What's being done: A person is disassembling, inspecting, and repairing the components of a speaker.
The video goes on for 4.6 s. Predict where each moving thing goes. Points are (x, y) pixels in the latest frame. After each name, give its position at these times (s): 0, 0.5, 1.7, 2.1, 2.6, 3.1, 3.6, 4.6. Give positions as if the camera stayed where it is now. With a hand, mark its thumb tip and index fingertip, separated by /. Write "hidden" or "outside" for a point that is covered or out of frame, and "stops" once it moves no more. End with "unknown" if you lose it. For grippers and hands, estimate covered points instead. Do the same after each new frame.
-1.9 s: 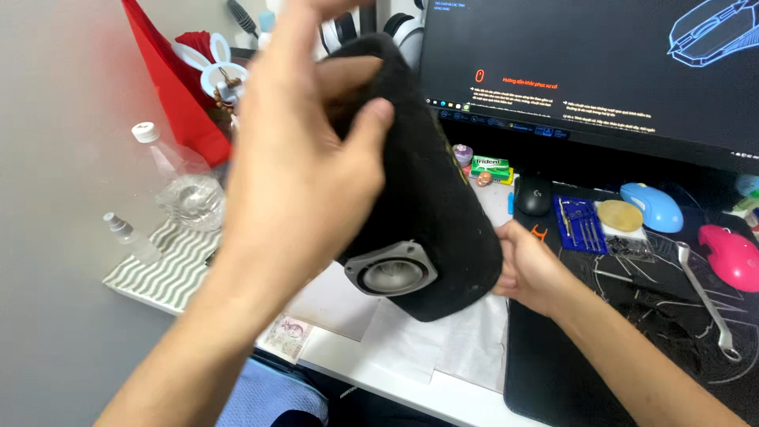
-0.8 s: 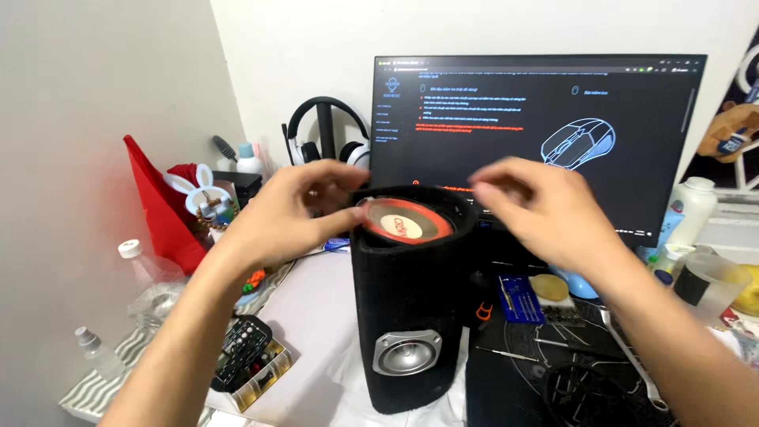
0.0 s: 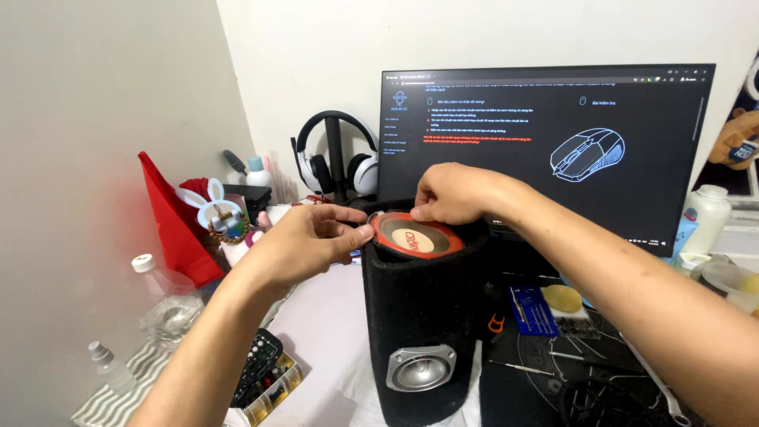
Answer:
orange-rimmed Crown woofer: (414, 237) (414, 235) (414, 238) (416, 239) (414, 196) (403, 125) (412, 111) (333, 162)
left hand: (374, 234)/(362, 221) (381, 252)/(386, 176) (395, 265)/(452, 182) (401, 267)/(458, 203) (411, 225)/(444, 151) (400, 131)/(423, 77) (416, 107)/(428, 59) (317, 161)/(341, 105)
right hand: (417, 215)/(424, 215) (407, 209)/(419, 211) (468, 195)/(459, 217) (477, 201)/(468, 223) (488, 205)/(485, 210) (427, 226)/(427, 206) (382, 242)/(400, 253) (438, 242)/(435, 232)

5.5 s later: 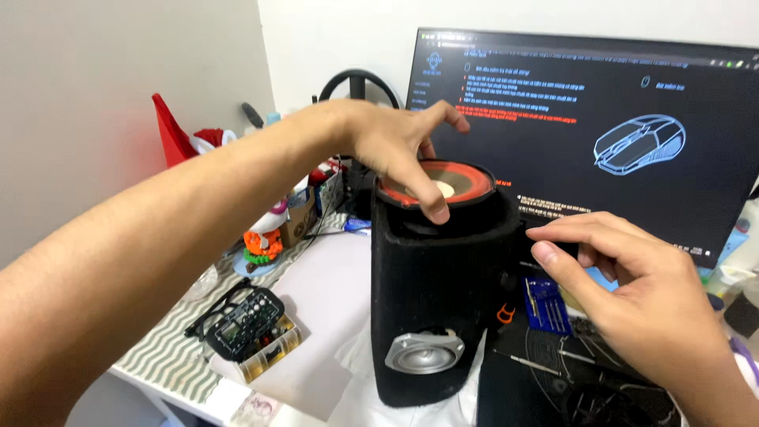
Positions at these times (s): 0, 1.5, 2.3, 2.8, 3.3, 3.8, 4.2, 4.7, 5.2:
orange-rimmed Crown woofer: (439, 187) (445, 213) stops
silver and black horn tweeter: (423, 353) (429, 363) (424, 358) (439, 351) (442, 371) (445, 413) (418, 413) (409, 402) (402, 412)
small silver precision screwdriver: hidden (507, 380) (500, 385) (516, 366) (512, 383) hidden hidden hidden (515, 416)
left hand: (443, 216)/(463, 129) (428, 337)/(488, 240) (385, 344)/(380, 326) (415, 368)/(402, 349) (427, 389)/(415, 379) (428, 426)/outside outside/(382, 414) (408, 422)/(406, 390) outside/(392, 394)
right hand: (542, 253)/(529, 242) (461, 346)/(461, 343) (449, 374)/(454, 368) (472, 354)/(471, 342) (465, 388)/(467, 379) outside/(475, 422) outside outside outside/(486, 420)

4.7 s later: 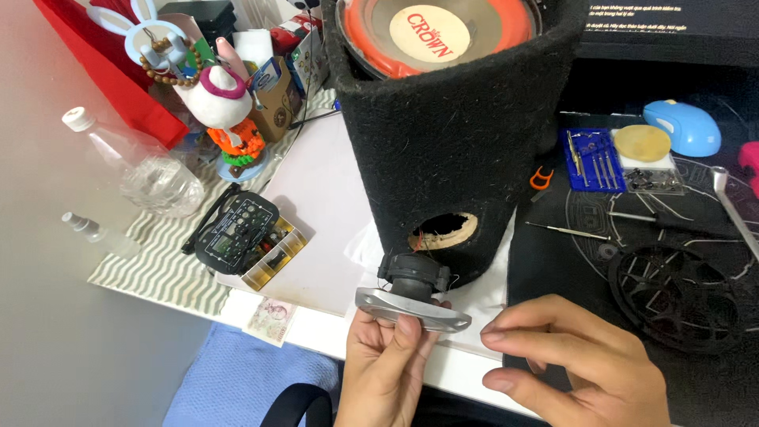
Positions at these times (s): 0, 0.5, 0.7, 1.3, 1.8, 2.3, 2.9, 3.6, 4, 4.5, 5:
silver and black horn tweeter: (414, 297) (409, 305) (419, 308) (439, 300) (412, 273) (410, 270) (422, 277) (419, 284) (420, 280) (422, 286) (436, 277)
small silver precision screwdriver: hidden (546, 328) (547, 305) (557, 311) (545, 285) (548, 280) (540, 281) stops
left hand: (412, 322)/(409, 286) (413, 325)/(395, 289) (414, 326)/(401, 299) (439, 333)/(407, 309) (419, 318)/(384, 303) (413, 312)/(392, 292) (433, 322)/(399, 305) (406, 305)/(405, 294) (410, 304)/(418, 283) (420, 307)/(420, 277) (434, 313)/(449, 286)
right hand: (483, 377)/(486, 341) (542, 336)/(508, 314) (543, 318)/(530, 286) (537, 307)/(536, 303) (532, 287)/(550, 290) (562, 287)/(571, 285) (551, 286)/(555, 278) (544, 297)/(545, 297) (541, 297)/(541, 297) (542, 296)/(543, 293) (542, 303)/(538, 294)

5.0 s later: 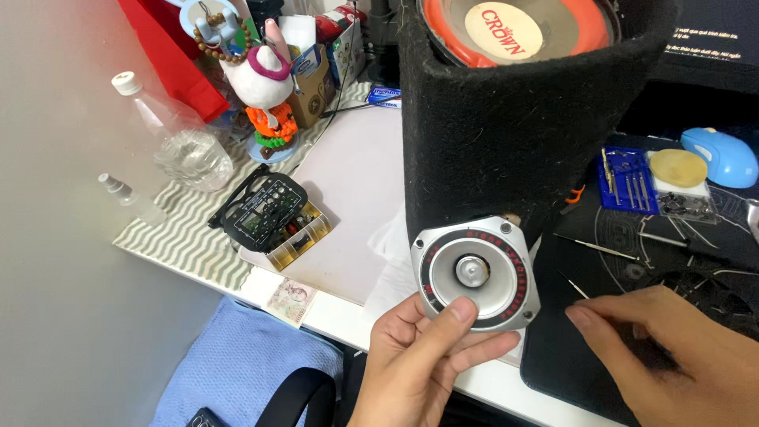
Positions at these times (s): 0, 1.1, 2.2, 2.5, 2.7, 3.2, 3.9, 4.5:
silver and black horn tweeter: (473, 274) (477, 278) (501, 320) (510, 320) (517, 315) (515, 311) (503, 322) (494, 330)
left hand: (470, 308)/(484, 285) (481, 312)/(477, 269) (474, 324)/(465, 329) (488, 328)/(480, 324) (475, 351)/(499, 317) (465, 305)/(494, 265) (459, 319)/(501, 276) (448, 326)/(489, 282)
right hand: (576, 311)/(573, 302) (584, 321)/(583, 313) (541, 366)/(542, 308) (517, 362)/(542, 313) (512, 349)/(552, 310) (466, 366)/(581, 271) (472, 370)/(535, 278) (522, 300)/(524, 305)

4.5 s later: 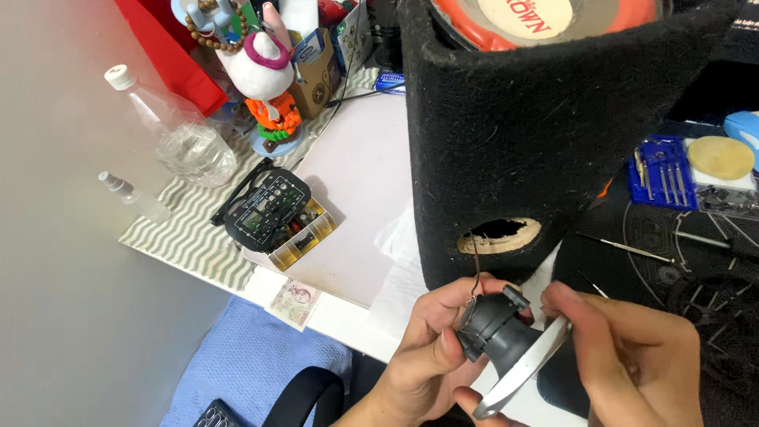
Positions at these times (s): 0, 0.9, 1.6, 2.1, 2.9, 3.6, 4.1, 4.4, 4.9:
black felt-covered speaker cabinet: (534, 133) (534, 133) (534, 133) (534, 133) (534, 133) (543, 117) (492, 102) (485, 106) (485, 106)
silver and black horn tweeter: (508, 344) (532, 335) (559, 324) (551, 315) (494, 323) (489, 318) (464, 283) (461, 263) (467, 263)
left hand: (456, 341)/(504, 288) (478, 356)/(515, 281) (534, 376)/(511, 276) (529, 369)/(501, 270) (464, 325)/(487, 279) (478, 329)/(495, 268) (452, 292)/(472, 241) (449, 268)/(462, 224) (440, 258)/(479, 230)
right hand: (540, 311)/(542, 314) (505, 396)/(580, 259) (628, 326)/(557, 243) (637, 320)/(560, 253) (634, 301)/(623, 292) (559, 233)/(615, 133) (498, 202)/(579, 83) (527, 214)/(567, 111) (605, 294)/(621, 301)

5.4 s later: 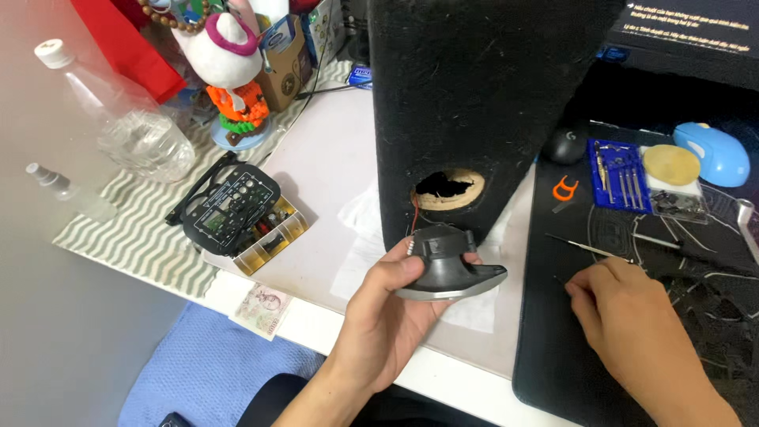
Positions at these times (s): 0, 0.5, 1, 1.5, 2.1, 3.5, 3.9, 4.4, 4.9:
silver and black horn tweeter: (447, 266) (452, 268) (452, 264) (453, 265) (446, 266) (425, 269) stops
small silver precision screwdriver: (567, 286) (560, 259) (525, 219) (550, 224) (515, 234) (489, 261) (503, 271) (505, 267) (496, 283)
left hand: (420, 263)/(456, 235) (439, 266)/(466, 242) (436, 259)/(469, 248) (437, 258)/(476, 240) (467, 291)/(469, 247) (474, 285)/(455, 261) (479, 287)/(456, 252) (474, 290)/(449, 251) (470, 294)/(450, 253)
right hand: (574, 295)/(576, 293) (517, 274)/(517, 260) (495, 240)/(471, 250) (501, 238)/(478, 236) (494, 248)/(480, 245) (480, 269)/(456, 266) (478, 277)/(466, 271) (484, 272)/(459, 269) (469, 282)/(462, 281)

